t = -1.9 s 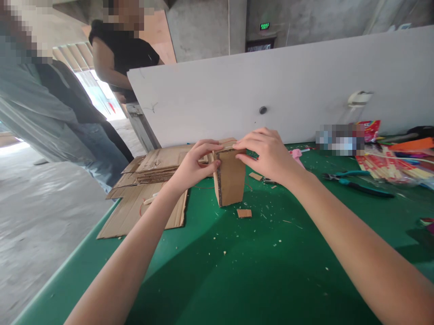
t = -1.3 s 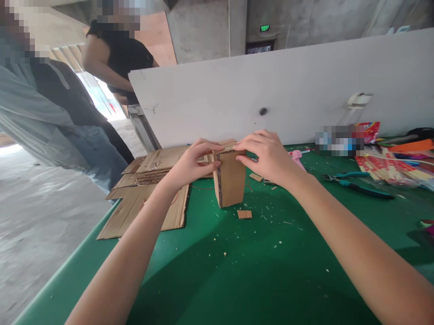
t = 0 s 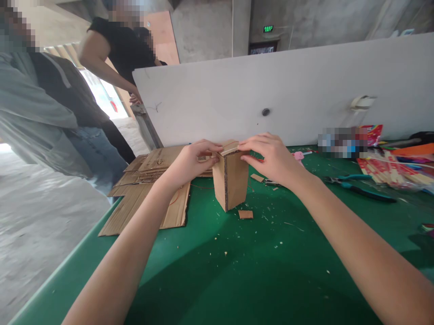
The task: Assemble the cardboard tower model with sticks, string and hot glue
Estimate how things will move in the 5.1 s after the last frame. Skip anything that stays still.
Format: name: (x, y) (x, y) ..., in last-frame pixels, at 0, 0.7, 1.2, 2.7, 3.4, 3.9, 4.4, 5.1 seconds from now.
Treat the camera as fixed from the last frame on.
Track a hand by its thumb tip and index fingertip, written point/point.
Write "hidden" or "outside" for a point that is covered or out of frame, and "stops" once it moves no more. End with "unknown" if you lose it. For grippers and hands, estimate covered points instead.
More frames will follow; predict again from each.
left hand: (215, 159)/(223, 153) (217, 159)/(224, 154) (225, 166)/(225, 153) (228, 163)/(239, 146) (227, 164)/(240, 147) (226, 165)/(239, 147) (225, 164)/(236, 149) (223, 163)/(235, 151)

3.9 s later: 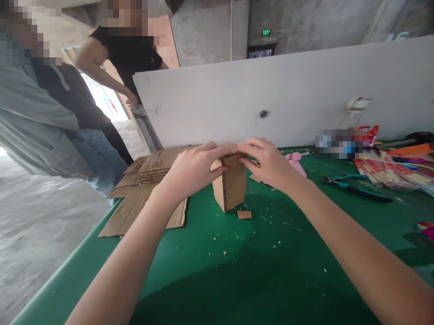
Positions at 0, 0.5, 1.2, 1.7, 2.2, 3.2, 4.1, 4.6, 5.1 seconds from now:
cardboard tower model: (229, 179) (229, 178) (232, 178) (233, 177) (229, 178) (228, 178) (226, 178) (223, 182) (220, 233)
left hand: (224, 166)/(236, 149) (223, 165)/(234, 150) (221, 164)/(233, 152) (218, 163)/(235, 150) (214, 161)/(231, 151) (235, 170)/(231, 151) (229, 172)/(223, 154) (223, 170)/(215, 150) (226, 191)/(232, 168)
right hand: (243, 158)/(232, 154) (243, 159)/(232, 154) (243, 160)/(233, 154) (243, 161)/(234, 155) (244, 159)/(233, 157) (247, 160)/(226, 149) (244, 156)/(241, 133) (255, 137)/(251, 138) (272, 128)/(267, 134)

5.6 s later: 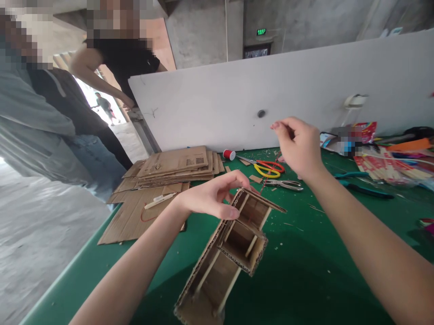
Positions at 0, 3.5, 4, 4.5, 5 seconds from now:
cardboard tower model: (227, 255) hidden (205, 167) stops
right hand: (274, 126)/(270, 133) (269, 184)/(288, 176) (236, 186)/(220, 178) (232, 170)/(225, 161) (236, 169)/(246, 176)

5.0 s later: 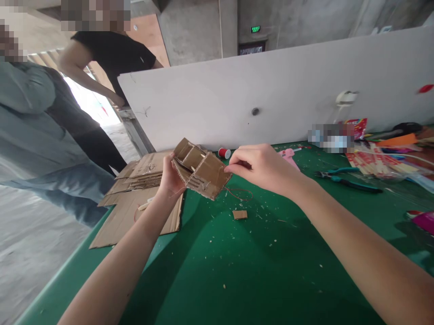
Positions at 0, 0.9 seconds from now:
right hand: (227, 168)/(237, 174) (233, 190)/(228, 182)

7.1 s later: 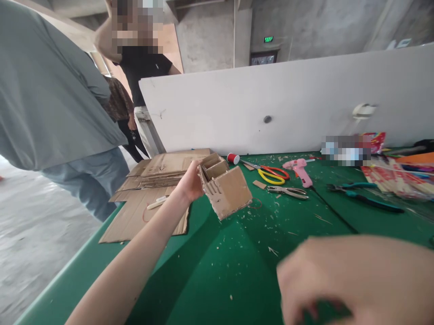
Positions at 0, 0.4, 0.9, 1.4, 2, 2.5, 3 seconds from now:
cardboard tower model: (224, 186) (221, 188) (221, 197) (229, 204) (232, 207) stops
left hand: (205, 161)/(215, 164) (205, 158)/(219, 161) (210, 161)/(215, 158) (221, 171)/(215, 164) (224, 176)/(219, 167) (223, 175)/(217, 168) (226, 177)/(222, 166)
right hand: outside (245, 191)/(250, 196) (254, 188)/(247, 180) (246, 151)/(227, 154) (248, 151)/(232, 159) (277, 159)/(272, 158) (273, 172)/(274, 172)

